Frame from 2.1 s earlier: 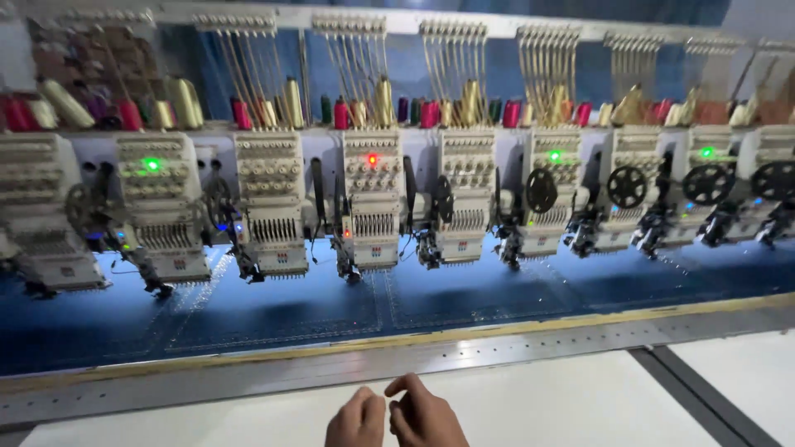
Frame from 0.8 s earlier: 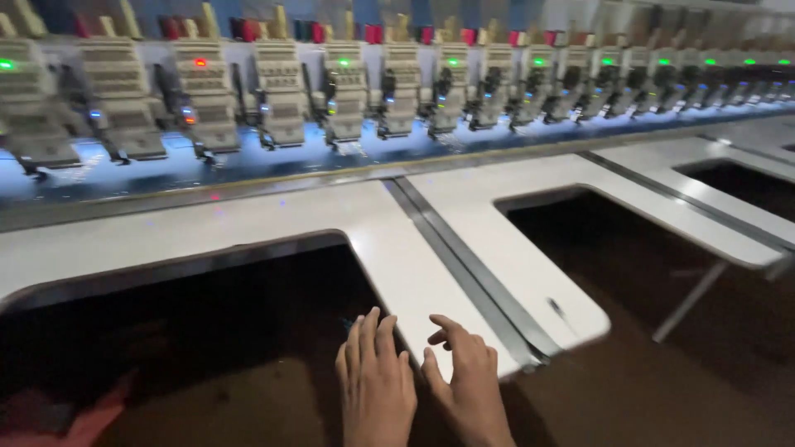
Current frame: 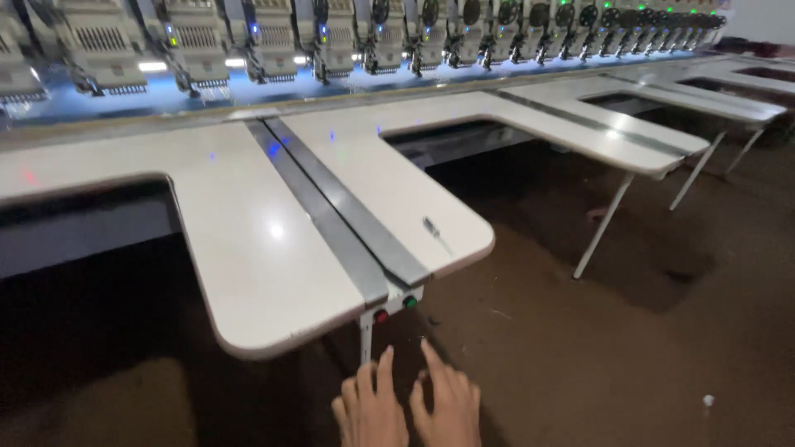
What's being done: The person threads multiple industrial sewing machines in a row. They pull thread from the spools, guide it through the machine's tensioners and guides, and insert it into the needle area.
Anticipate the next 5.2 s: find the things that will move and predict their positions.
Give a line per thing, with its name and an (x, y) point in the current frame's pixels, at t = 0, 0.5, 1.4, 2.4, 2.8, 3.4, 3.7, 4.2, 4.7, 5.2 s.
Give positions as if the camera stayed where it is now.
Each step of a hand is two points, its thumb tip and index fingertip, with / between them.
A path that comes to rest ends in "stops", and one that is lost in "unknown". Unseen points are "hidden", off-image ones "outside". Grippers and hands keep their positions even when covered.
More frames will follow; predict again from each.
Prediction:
left hand: (390, 399)/(387, 349) (377, 382)/(379, 350) (205, 180)/(183, 115) outside outside outside outside outside outside outside
right hand: (419, 385)/(422, 340) (399, 340)/(414, 301) (322, 184)/(317, 147) outside outside outside outside outside outside outside

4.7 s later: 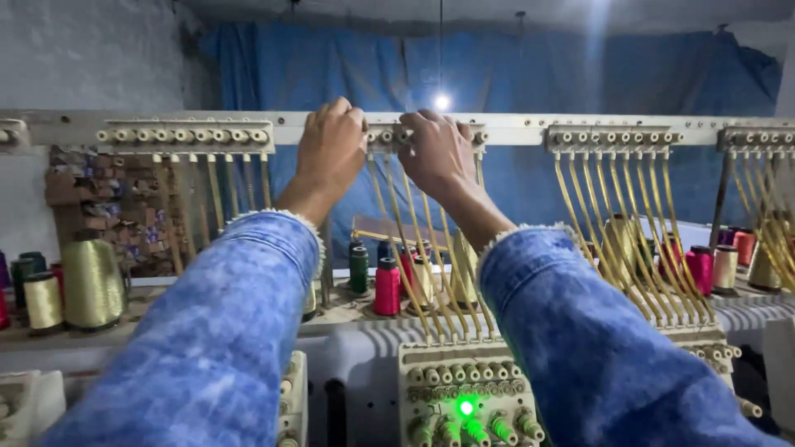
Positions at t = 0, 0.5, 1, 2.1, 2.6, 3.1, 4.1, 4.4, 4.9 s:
left hand: (361, 136)/(361, 132) (365, 135)/(362, 130) (362, 162)/(366, 142) (483, 267)/(505, 316) unknown
right hand: (404, 147)/(399, 122) (412, 161)/(407, 115) (395, 167)/(408, 149) (473, 293)/(477, 286) unknown

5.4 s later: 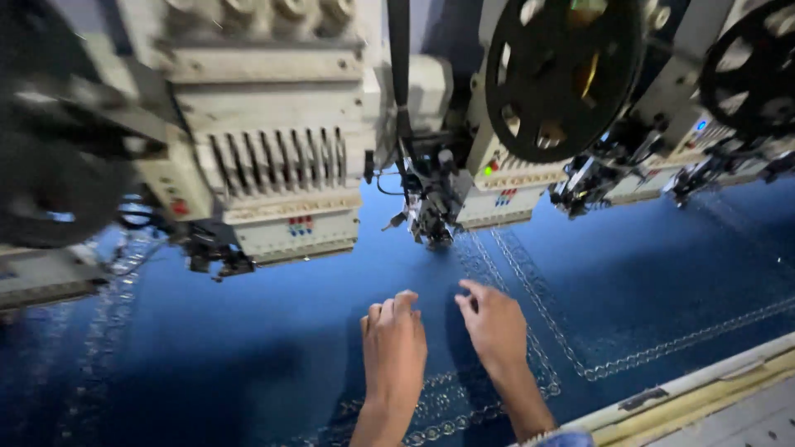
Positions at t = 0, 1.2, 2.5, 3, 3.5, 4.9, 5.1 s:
left hand: (416, 315)/(417, 299) (452, 326)/(454, 335) outside (126, 430)/outside (127, 344)/(151, 329) (102, 365)/(124, 364) (178, 390)/(215, 386)
right hand: (459, 298)/(462, 281) (481, 341)/(481, 344) (279, 367)/(287, 362) (183, 385)/(168, 399) (204, 363)/(181, 345) (206, 377)/(193, 370) (232, 384)/(203, 408)

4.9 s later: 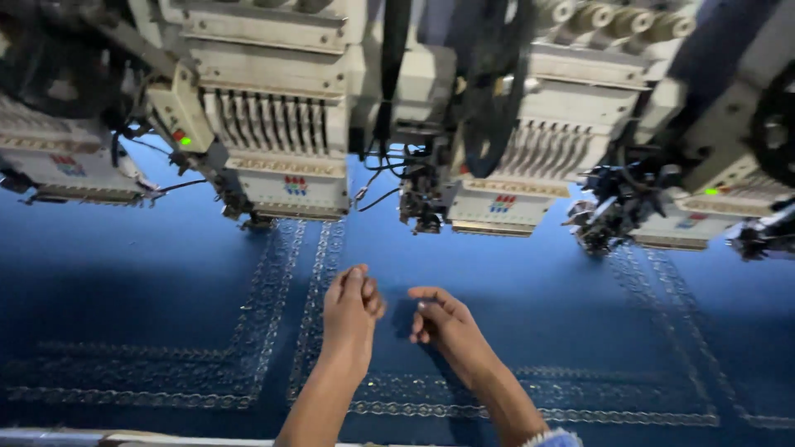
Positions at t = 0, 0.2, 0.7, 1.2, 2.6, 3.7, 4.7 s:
left hand: (358, 269)/(369, 273) (439, 297)/(457, 304) (455, 332)/(441, 348) (438, 289)/(439, 307) (470, 277)/(482, 273) (303, 294)/(306, 288) (273, 264)/(279, 265)
right hand: (422, 300)/(408, 293) (463, 307)/(438, 319) (495, 343)/(482, 362) (486, 269)/(481, 272) (480, 228)/(472, 230) (394, 298)/(385, 296) (310, 276)/(305, 276)

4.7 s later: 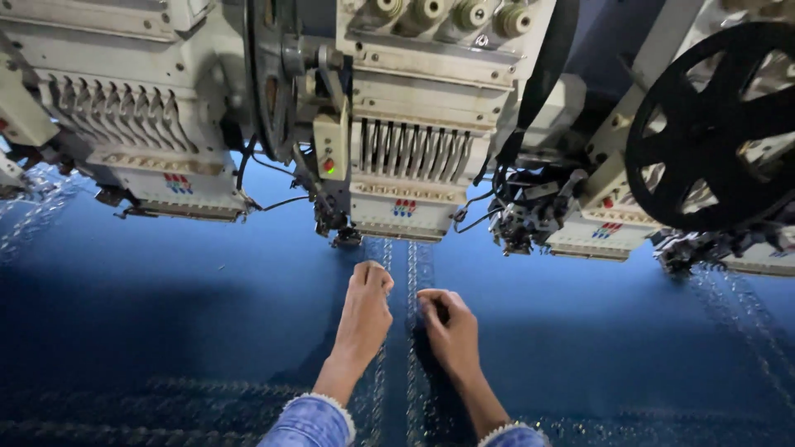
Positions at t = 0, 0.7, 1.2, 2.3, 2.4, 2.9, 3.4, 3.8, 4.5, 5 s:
left hand: (381, 288)/(389, 289) (333, 336)/(343, 318) (339, 330)/(338, 319) (395, 348)/(397, 345) (392, 344)/(396, 344) (346, 344)/(333, 353) (335, 368)/(331, 395) (367, 352)/(369, 359) (403, 319)/(406, 321) (386, 330)/(393, 343)
right hand: (425, 302)/(417, 301) (419, 312)/(411, 312) (417, 336)/(406, 334) (413, 360)/(399, 315) (405, 357)/(393, 324) (392, 356)/(386, 347) (384, 375)/(377, 356) (406, 403)/(395, 375) (438, 403)/(432, 358) (442, 410)/(433, 363)

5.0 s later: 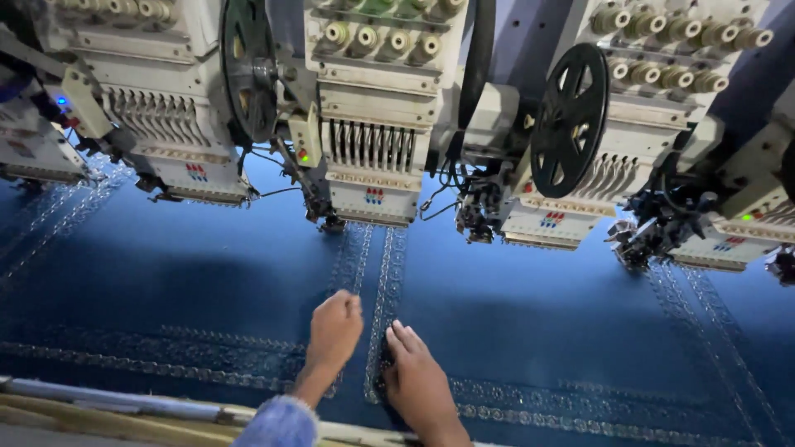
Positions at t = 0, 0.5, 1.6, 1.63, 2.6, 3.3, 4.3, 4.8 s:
left hand: (353, 302)/(359, 315) (253, 330)/(251, 334) (243, 279)/(252, 276) (247, 274)/(255, 270) (269, 224)/(270, 230) (279, 231)/(282, 214) (263, 249)/(250, 225) (240, 249)/(234, 230)
right hand: (394, 371)/(391, 333) (368, 364)/(380, 340) (274, 317)/(287, 282) (273, 316)/(285, 281) (260, 312)/(271, 277) (260, 315)/(274, 279) (239, 312)/(260, 279) (238, 310)/(256, 276)

